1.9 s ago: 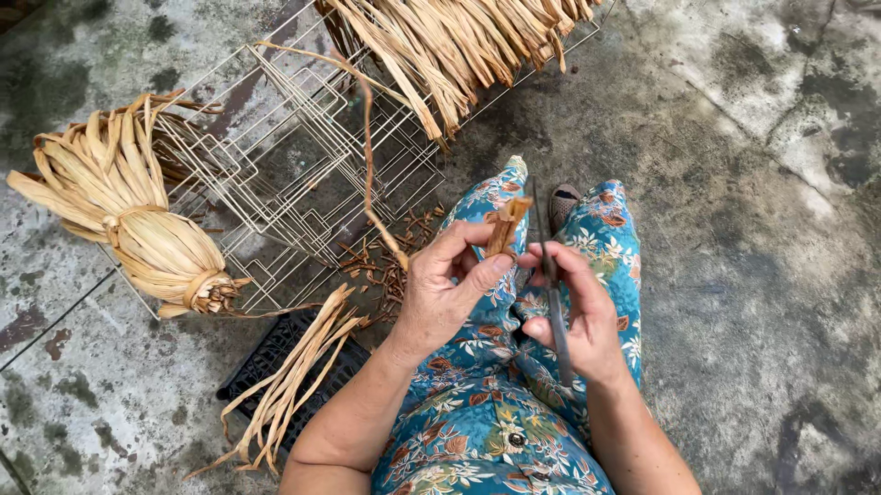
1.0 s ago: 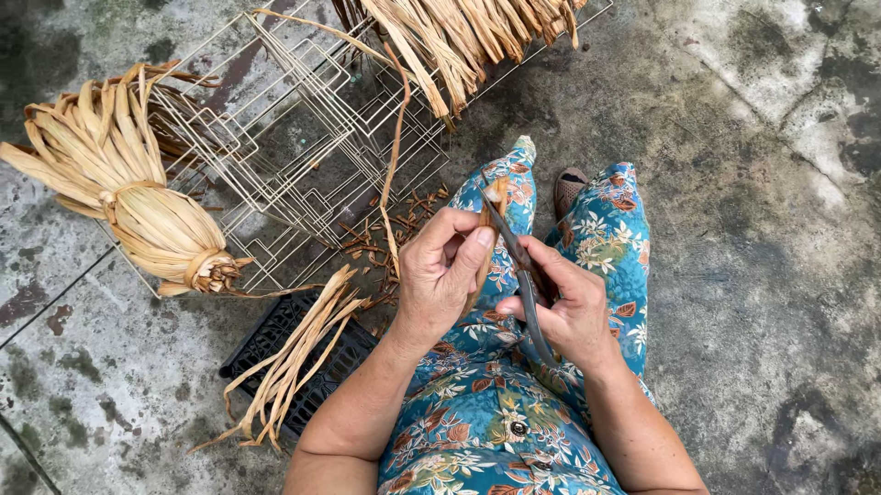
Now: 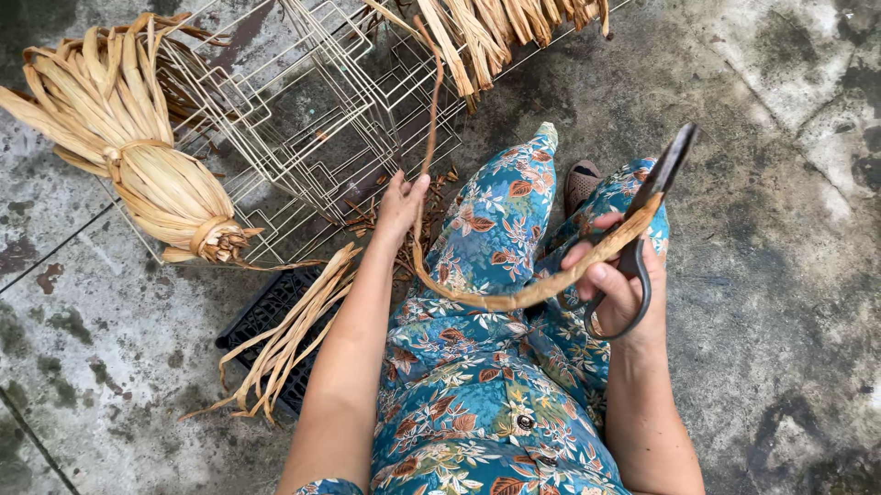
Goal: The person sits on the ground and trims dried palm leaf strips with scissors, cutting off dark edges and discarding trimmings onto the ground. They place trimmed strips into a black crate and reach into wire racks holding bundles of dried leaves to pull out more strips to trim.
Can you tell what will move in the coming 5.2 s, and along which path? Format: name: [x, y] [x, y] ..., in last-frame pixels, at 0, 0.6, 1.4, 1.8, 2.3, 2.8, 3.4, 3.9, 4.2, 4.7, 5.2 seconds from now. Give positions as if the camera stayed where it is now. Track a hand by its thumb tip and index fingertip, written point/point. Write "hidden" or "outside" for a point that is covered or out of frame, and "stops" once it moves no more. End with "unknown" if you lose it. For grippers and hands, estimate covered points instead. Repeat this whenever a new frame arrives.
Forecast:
metal scissors: [637, 220] [586, 284] [585, 243] [592, 232] [604, 220] [595, 220] [592, 200] [594, 201] [585, 202] [582, 209] [578, 212]
dried leaf strip with wide brown end: [424, 278] [410, 298] [429, 314] [461, 272] [133, 326] [228, 358] hidden hidden hidden hidden hidden
left hand: [430, 170]/[398, 163] [457, 159]/[465, 145] [480, 214]/[464, 167] [492, 278]/[502, 257] [167, 304]/[145, 280] [284, 318]/[274, 299] [440, 118]/[447, 102] [452, 60]/[464, 56] outside outside [100, 310]/[13, 377]
right hand: [592, 268]/[600, 223] [566, 307]/[565, 246] [565, 266]/[563, 239] [579, 254]/[572, 231] [593, 234]/[587, 218] [583, 232]/[578, 216] [579, 214]/[573, 195] [580, 216]/[574, 197] [572, 218]/[568, 199] [568, 226]/[564, 206] [563, 228]/[561, 207]

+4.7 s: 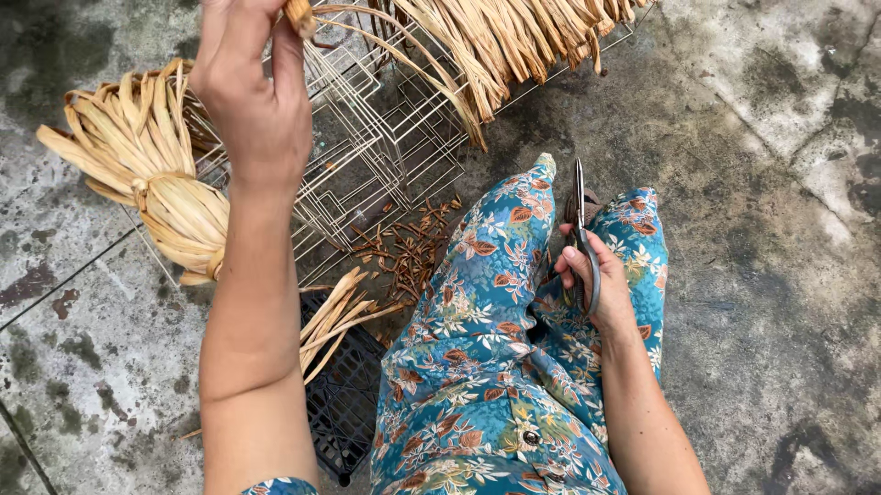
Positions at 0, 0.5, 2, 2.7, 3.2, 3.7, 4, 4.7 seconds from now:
metal scissors: [580, 234] [576, 237] [566, 311] [558, 302] [586, 284] [776, 312] [842, 379] [594, 303]
dried leaf strip with wide pale end: [300, 19] outside [422, 286] [425, 287] [442, 271] [564, 287] [564, 296] [467, 342]
left hand: [272, 11]/outside [153, 312]/[92, 360] [534, 276]/[534, 267] [532, 270]/[526, 264] [550, 286]/[550, 272] [468, 263]/[494, 256] [336, 183]/[348, 169] [466, 275]/[488, 261]
right hand: [566, 250]/[562, 230] [562, 252]/[560, 232] [527, 357]/[562, 276] [526, 346]/[565, 279] [542, 316]/[574, 261] [747, 332]/[768, 293] outside/[856, 381] [587, 336]/[583, 282]

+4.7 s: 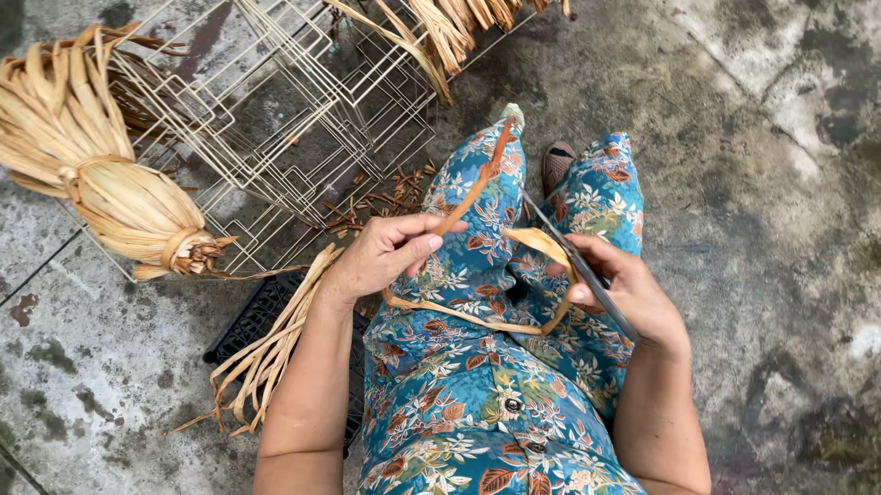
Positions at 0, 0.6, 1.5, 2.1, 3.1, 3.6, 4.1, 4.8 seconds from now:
metal scissors: [574, 258] [568, 257] [584, 235] [526, 250] [571, 186] [571, 153] [577, 152] [575, 189]
dried leaf strip with wide pale end: [447, 311] [449, 311] [479, 315] [472, 274] [183, 398] hidden hidden hidden
left hand: [441, 241]/[462, 225] [447, 248]/[466, 230] [445, 214]/[421, 166] [421, 241]/[429, 221] [294, 305]/[287, 281] [431, 123]/[427, 95] [428, 73]/[419, 38] [482, 121]/[472, 103]
right hand: [569, 292]/[563, 239] [573, 295]/[553, 246] [565, 266]/[570, 229] [511, 281]/[512, 237] [557, 203]/[555, 185] [563, 162]/[555, 149] [565, 161]/[557, 148] [546, 228]/[566, 173]

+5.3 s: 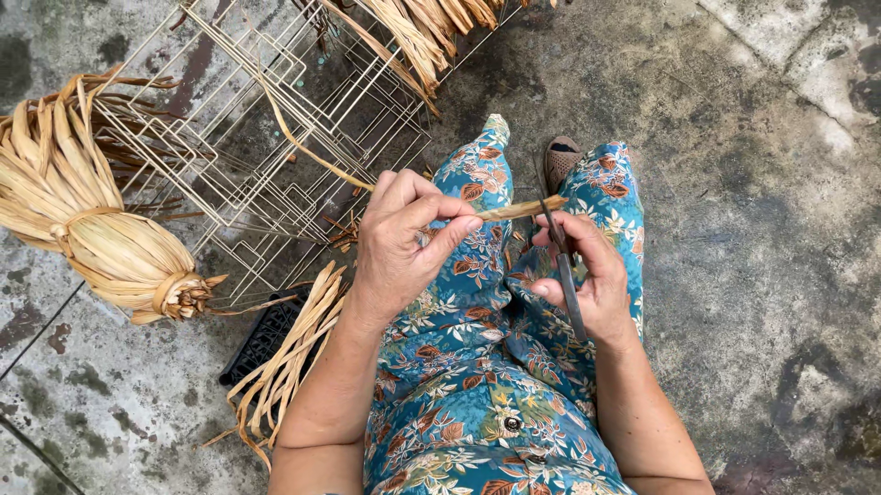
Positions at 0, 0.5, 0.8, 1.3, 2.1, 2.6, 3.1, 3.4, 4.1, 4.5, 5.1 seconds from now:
metal scissors: [559, 247] [570, 226] [485, 255] [637, 197] [474, 305] [523, 260] [570, 227] [574, 218] [576, 212] [565, 211] [561, 208]
thin greenish-tan leaf strip: [330, 168] [359, 220] [446, 278] [532, 273] [433, 284] [433, 311] [353, 281] [159, 369] [307, 469] [214, 382] hidden
left hand: [478, 224]/[467, 212] [522, 276]/[512, 266] [595, 384]/[592, 366] [431, 363]/[449, 360] [442, 232]/[461, 224] [451, 248]/[466, 240] [283, 236]/[298, 210] [111, 350]/[116, 327] [298, 470]/[292, 467] [224, 382]/[217, 356] [305, 243]/[257, 240]
right hand: [531, 291]/[550, 217] [554, 251]/[544, 222] [480, 279]/[474, 256] [588, 214]/[607, 186] [464, 332]/[465, 280] [502, 299]/[509, 253] [551, 246]/[549, 228] [562, 229]/[557, 217] [567, 222]/[562, 210] [558, 220]/[550, 210] [550, 218]/[546, 209]

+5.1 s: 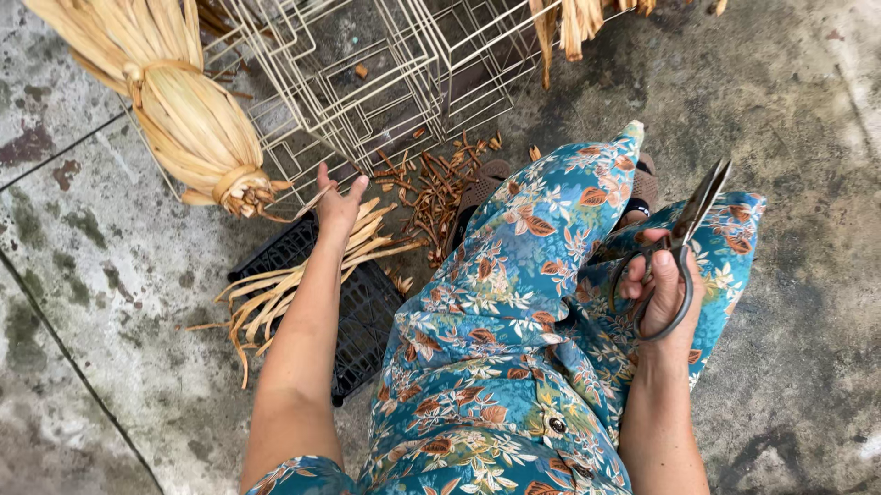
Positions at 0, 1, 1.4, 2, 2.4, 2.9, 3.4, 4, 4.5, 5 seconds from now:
metal scissors: [674, 243] [678, 206] [669, 206] [665, 209] [663, 215] [826, 258] [724, 296] [651, 317] [644, 309] [643, 305]
dried leaf strip with reddish tip: outside outside outside outside [350, 3] [524, 280] [497, 306] [499, 280] [514, 257] [503, 270]
left hand: [369, 173]/[318, 152] outside outside outside [426, 26]/[413, 19] [550, 294]/[555, 277] [677, 327]/[682, 291] [620, 256]/[638, 242] [628, 281]/[631, 249] [632, 288]/[630, 267]
right hand: [661, 250]/[651, 236] [666, 211]/[655, 197] [652, 211]/[642, 200] [646, 212]/[637, 202] [635, 222]/[637, 206] [731, 271]/[773, 228] [645, 305]/[700, 260] [591, 349]/[666, 281] [583, 346]/[658, 280] [587, 341]/[655, 285]

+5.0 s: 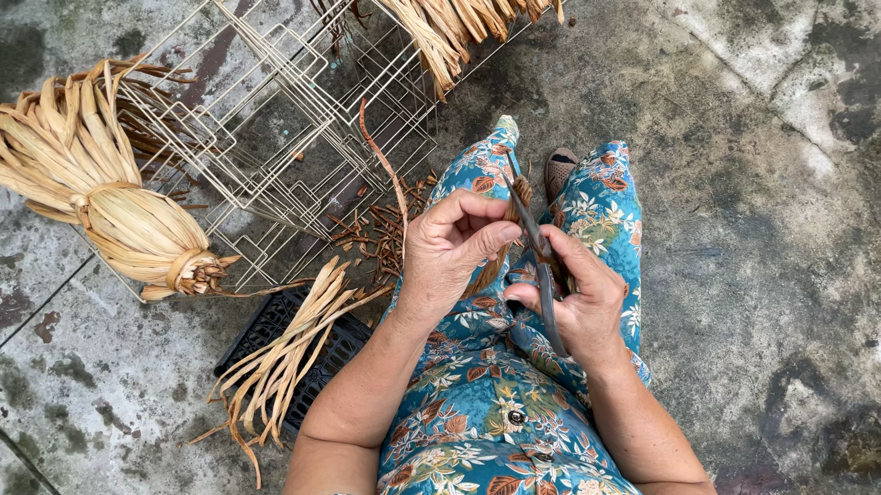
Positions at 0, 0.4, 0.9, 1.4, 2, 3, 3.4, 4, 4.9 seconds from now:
metal scissors: [537, 247] [570, 238] [620, 229] [556, 248] [574, 229] [545, 208] [547, 181] [563, 177] [560, 206]
dried leaf strip with reddish tip: [407, 254] [409, 283] [443, 293] [428, 314] [433, 303] [159, 415] hidden hidden hidden
tan dried leaf strip: hidden hidden hidden hidden hidden hidden hidden outside [362, 158]
left hand: [511, 232]/[504, 217] [535, 246]/[535, 225] [394, 191]/[375, 191] [436, 201]/[448, 187] [447, 214]/[447, 187] [223, 352]/[219, 342] [344, 234]/[338, 226] [435, 67]/[439, 59] [466, 205]/[459, 180]
right hand: [504, 294]/[541, 229] [530, 272]/[554, 223] [582, 262]/[594, 219] [536, 281]/[547, 226] [552, 259]/[559, 228] [533, 225]/[530, 205] [536, 199]/[530, 182] [552, 188]/[542, 177] [538, 238]/[552, 188]

